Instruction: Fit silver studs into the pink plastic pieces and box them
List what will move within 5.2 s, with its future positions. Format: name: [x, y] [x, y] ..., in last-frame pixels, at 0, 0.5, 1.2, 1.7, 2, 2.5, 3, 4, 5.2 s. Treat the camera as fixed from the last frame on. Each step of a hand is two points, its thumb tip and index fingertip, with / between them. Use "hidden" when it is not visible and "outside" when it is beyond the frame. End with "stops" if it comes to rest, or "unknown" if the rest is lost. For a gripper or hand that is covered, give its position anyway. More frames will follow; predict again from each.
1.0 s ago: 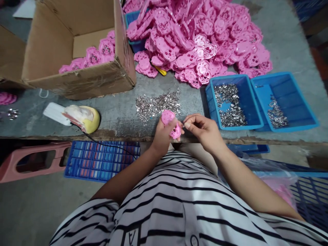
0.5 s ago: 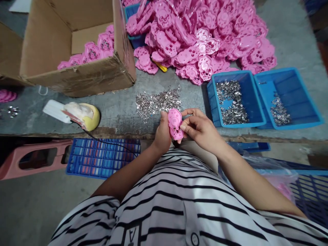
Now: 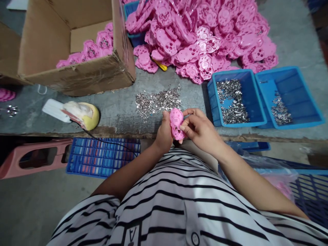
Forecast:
small silver stud: hidden hidden hidden [228, 102] [223, 100] [195, 114] [188, 117] [183, 120] hidden
left hand: [162, 104]/[182, 113] [162, 106]/[186, 117] [167, 106]/[184, 120] [167, 107]/[183, 120] [170, 107]/[183, 119] [192, 122]/[183, 115] [189, 121]/[178, 113] [170, 114]/[174, 100] [170, 109]/[181, 108]
right hand: [181, 126]/[182, 130] [223, 102]/[225, 97] [228, 103]/[227, 102] [223, 100]/[227, 101] [222, 97]/[228, 102] [195, 110]/[197, 115] [187, 117]/[186, 118] [184, 120]/[187, 125] [248, 106]/[247, 105]

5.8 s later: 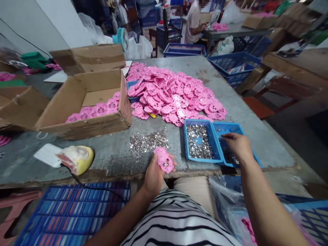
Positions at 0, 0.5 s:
left hand: [159, 150]/[166, 150] [177, 157]/[170, 152]
right hand: [222, 138]/[219, 138] [181, 153]/[183, 156]

